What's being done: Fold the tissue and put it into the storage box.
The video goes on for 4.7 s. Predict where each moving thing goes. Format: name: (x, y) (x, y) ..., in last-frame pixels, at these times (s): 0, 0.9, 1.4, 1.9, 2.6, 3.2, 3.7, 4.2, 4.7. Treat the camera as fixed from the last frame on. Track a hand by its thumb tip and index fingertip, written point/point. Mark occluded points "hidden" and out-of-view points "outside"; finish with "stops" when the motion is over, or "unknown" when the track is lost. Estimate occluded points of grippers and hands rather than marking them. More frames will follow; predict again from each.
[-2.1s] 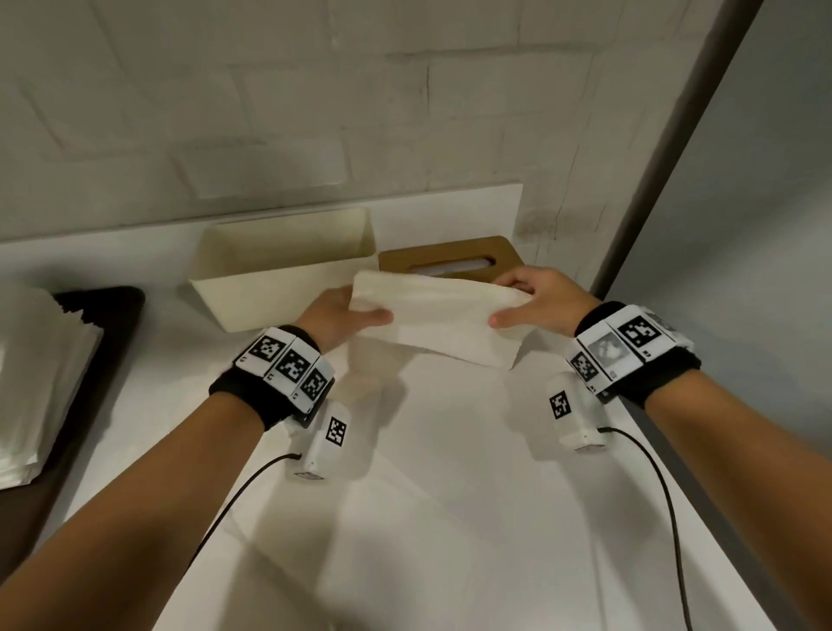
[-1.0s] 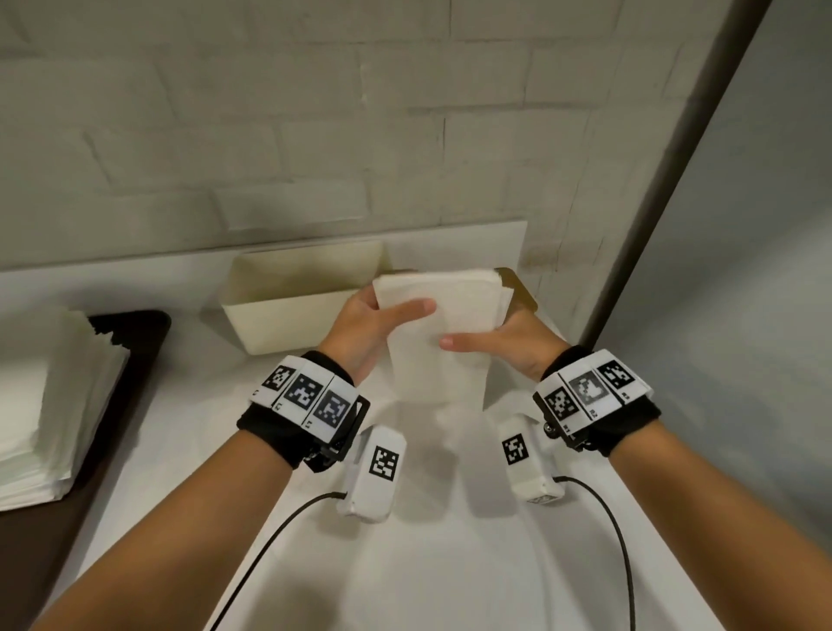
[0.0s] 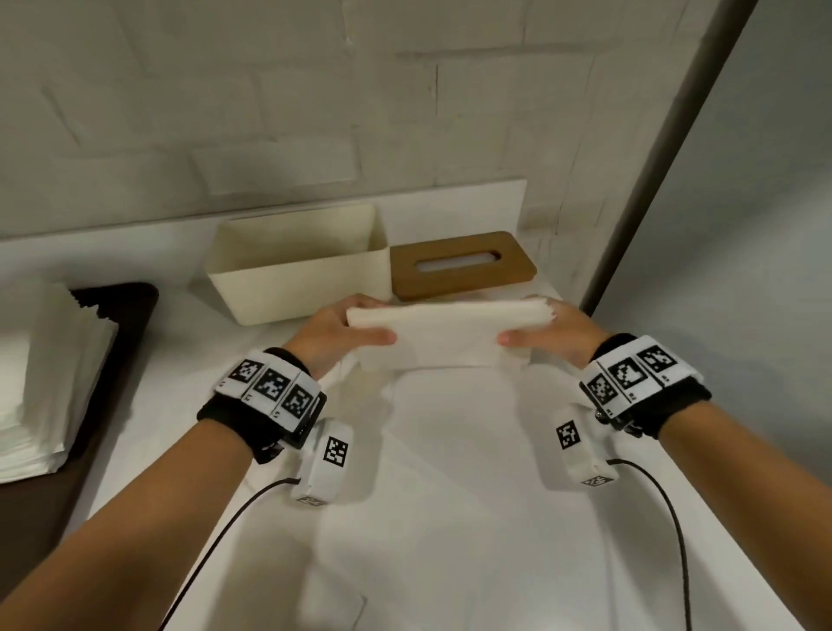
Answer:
stack of white folded tissues: (449, 333) (440, 324) (430, 324) (427, 296) (436, 324) (429, 300) (426, 305) (435, 296) (441, 292)
left hand: (397, 338)/(389, 312) (400, 344)/(397, 305) (382, 323)/(382, 299) (374, 314)/(392, 284) (402, 336)/(400, 307) (396, 309)/(391, 294) (395, 319)/(388, 299) (397, 287)/(390, 273) (433, 250)/(420, 234)
right hand: (498, 337)/(500, 307) (478, 333)/(493, 297) (477, 334)/(471, 300) (465, 310)/(462, 283) (470, 334)/(465, 315) (455, 305)/(468, 289) (470, 313)/(463, 291) (476, 298)/(470, 275) (434, 315)/(439, 298)

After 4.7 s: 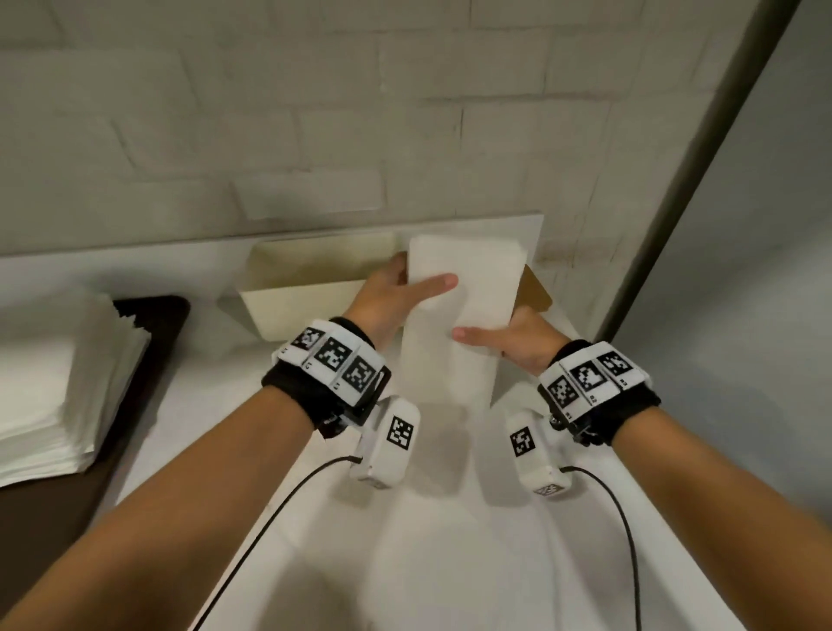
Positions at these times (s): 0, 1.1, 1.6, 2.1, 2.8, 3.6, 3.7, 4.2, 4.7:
stack of white folded tissues: (458, 319) (455, 235) (318, 252) (331, 270) (319, 277) stops
bunch of white tissue sheets: hidden hidden (305, 407) (305, 407) (305, 407) (270, 343) (262, 324) (334, 404) (351, 356)
left hand: (453, 279)/(440, 262) (396, 295)/(397, 284) (278, 262)/(275, 253) (286, 266)/(269, 244) (259, 432)/(216, 396) (242, 317)/(244, 304) (245, 296)/(242, 284) (286, 362)/(302, 376) (271, 368)/(295, 370)
right hand: (451, 340)/(456, 324) (471, 210)/(475, 200) (365, 241)/(379, 233) (373, 256)/(386, 235) (322, 415)/(351, 380) (331, 371)/(342, 363) (325, 329)/(329, 339) (355, 353)/(374, 357) (400, 256)/(397, 256)

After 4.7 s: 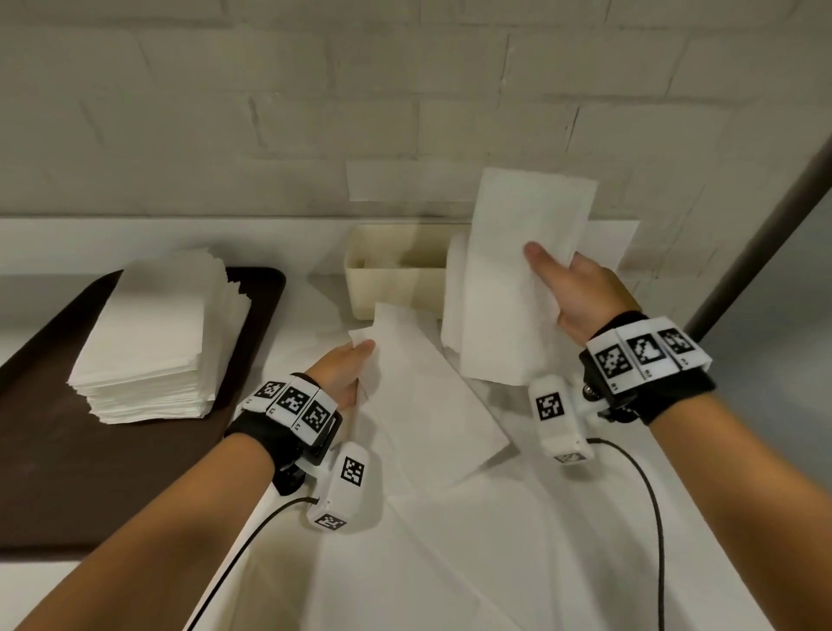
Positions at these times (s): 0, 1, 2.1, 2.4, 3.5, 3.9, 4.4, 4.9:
bunch of white tissue sheets: (468, 338) (425, 362) (447, 336) (438, 361) (435, 362) (437, 351) (442, 364) (468, 345)
left hand: (374, 343)/(391, 349) (382, 313)/(409, 326) (377, 333)/(396, 329) (390, 326)/(409, 317) (392, 302)/(419, 312) (383, 301)/(403, 308) (395, 303)/(413, 313) (405, 290)/(438, 298)
right hand: (528, 245)/(518, 246) (440, 342)/(438, 331) (481, 320)/(488, 301) (458, 343)/(463, 326) (463, 326)/(458, 325) (477, 309)/(475, 318) (465, 318)/(468, 331) (481, 276)/(478, 289)

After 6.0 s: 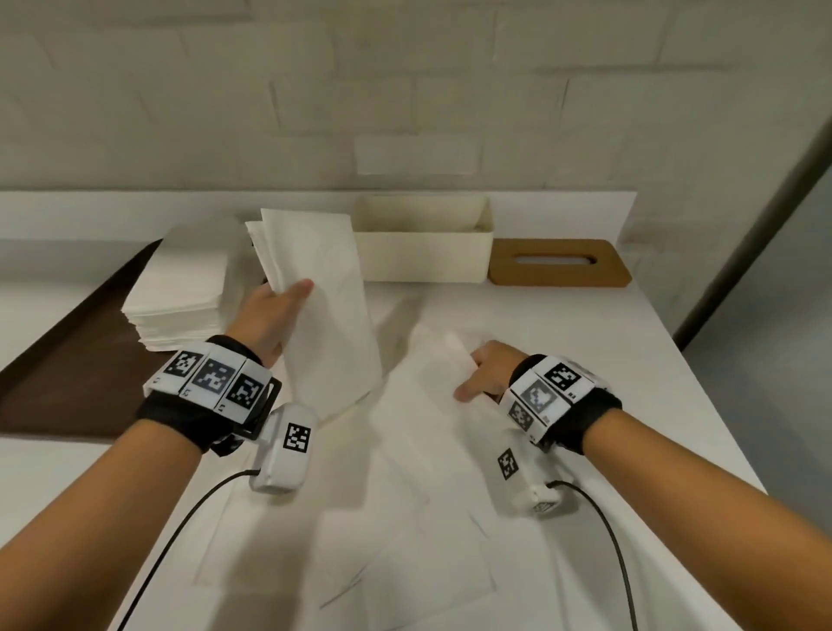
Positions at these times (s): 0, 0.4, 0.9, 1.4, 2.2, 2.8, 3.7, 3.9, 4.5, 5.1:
bunch of white tissue sheets: (322, 310) (434, 284) (424, 317) (359, 289) (330, 294) (395, 271) (560, 306) (556, 300) (538, 315) (521, 304)
left hand: (314, 278)/(316, 274) (388, 263)/(408, 277) (373, 240)/(416, 258) (334, 250)/(348, 260) (317, 263)/(322, 259) (369, 236)/(381, 239) (512, 317)/(508, 300) (483, 298)/(484, 288) (503, 317)/(498, 299) (492, 312)/(486, 297)
right hand: (452, 394)/(465, 371) (468, 230)/(460, 228) (446, 275)/(451, 282) (476, 213)/(480, 243) (434, 350)/(461, 317) (447, 260)/(449, 254) (606, 292)/(605, 272) (612, 302)/(610, 285) (581, 326)/(575, 314) (566, 323)/(566, 307)

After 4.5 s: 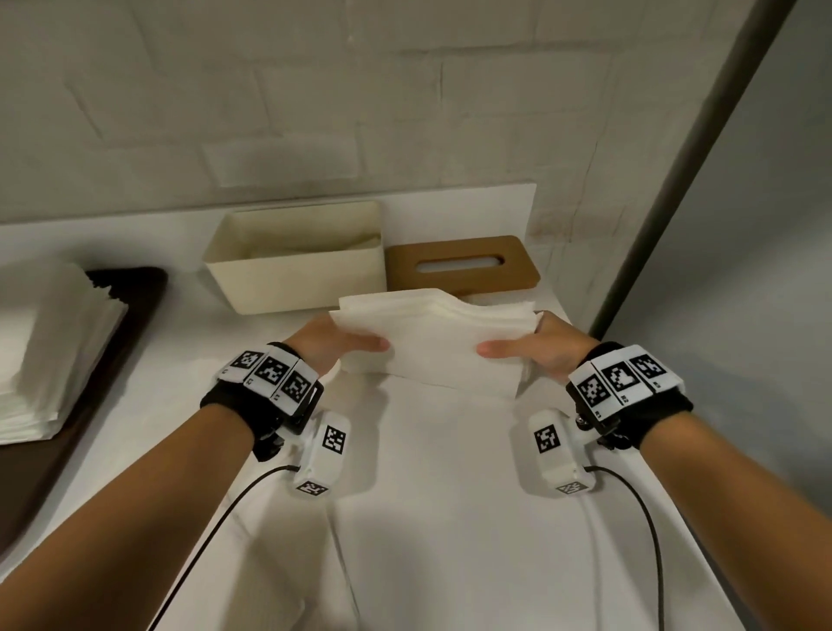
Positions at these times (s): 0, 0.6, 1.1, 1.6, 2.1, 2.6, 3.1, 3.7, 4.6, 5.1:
bunch of white tissue sheets: (435, 341) (416, 330) (395, 344) (382, 318) (379, 347) (375, 327) (374, 331) (375, 304) (382, 307) (414, 269)
left hand: (394, 350)/(392, 325) (378, 350)/(377, 325) (349, 354)/(345, 323) (329, 318)/(327, 292) (324, 372)/(339, 336) (334, 337)/(338, 316) (331, 336)/(335, 320) (363, 277)/(363, 254) (373, 289)/(365, 242) (352, 329)/(354, 311)
right hand: (480, 351)/(476, 333) (466, 347)/(469, 324) (451, 354)/(454, 323) (430, 316)/(437, 302) (421, 353)/(419, 333) (407, 344)/(421, 331) (424, 329)/(422, 310) (381, 321)/(389, 301) (383, 309)/(401, 288) (452, 268)/(461, 243)

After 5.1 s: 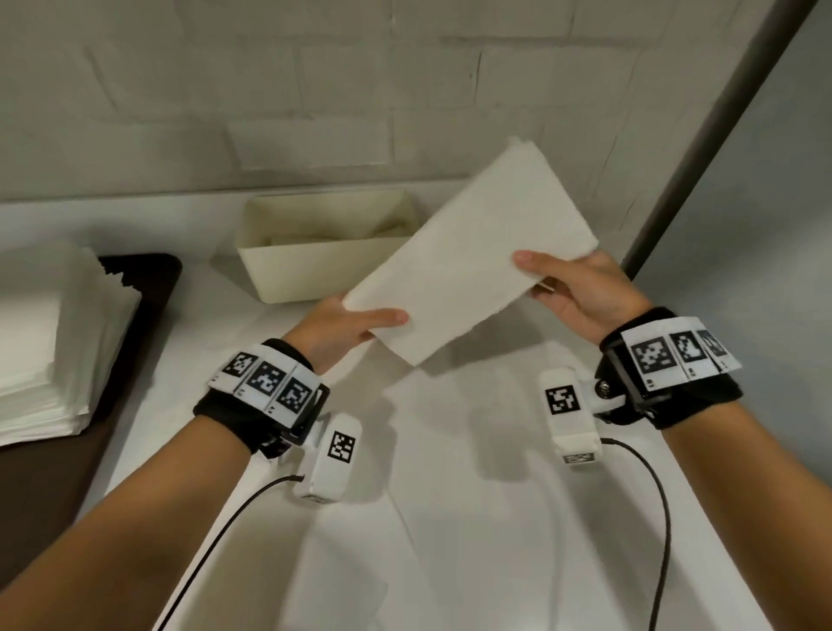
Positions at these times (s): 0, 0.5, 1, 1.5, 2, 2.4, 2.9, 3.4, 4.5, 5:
bunch of white tissue sheets: (471, 256) (442, 334) (439, 333) (442, 299) (440, 315) (438, 323) (434, 324) (432, 275) (337, 182) hidden
left hand: (405, 316)/(402, 298) (394, 349)/(396, 315) (389, 344)/(397, 323) (382, 305)/(378, 285) (403, 314)/(382, 300) (392, 346)/(389, 323) (379, 332)/(380, 318) (437, 221)/(421, 191) (265, 159)/(271, 172) unknown
right hand: (514, 254)/(519, 231) (487, 355)/(489, 327) (484, 359)/(480, 336) (498, 304)/(498, 284) (484, 317)/(488, 302) (483, 325)/(485, 312) (485, 316)/(485, 289) (446, 289)/(445, 273) (404, 188)/(406, 175) unknown

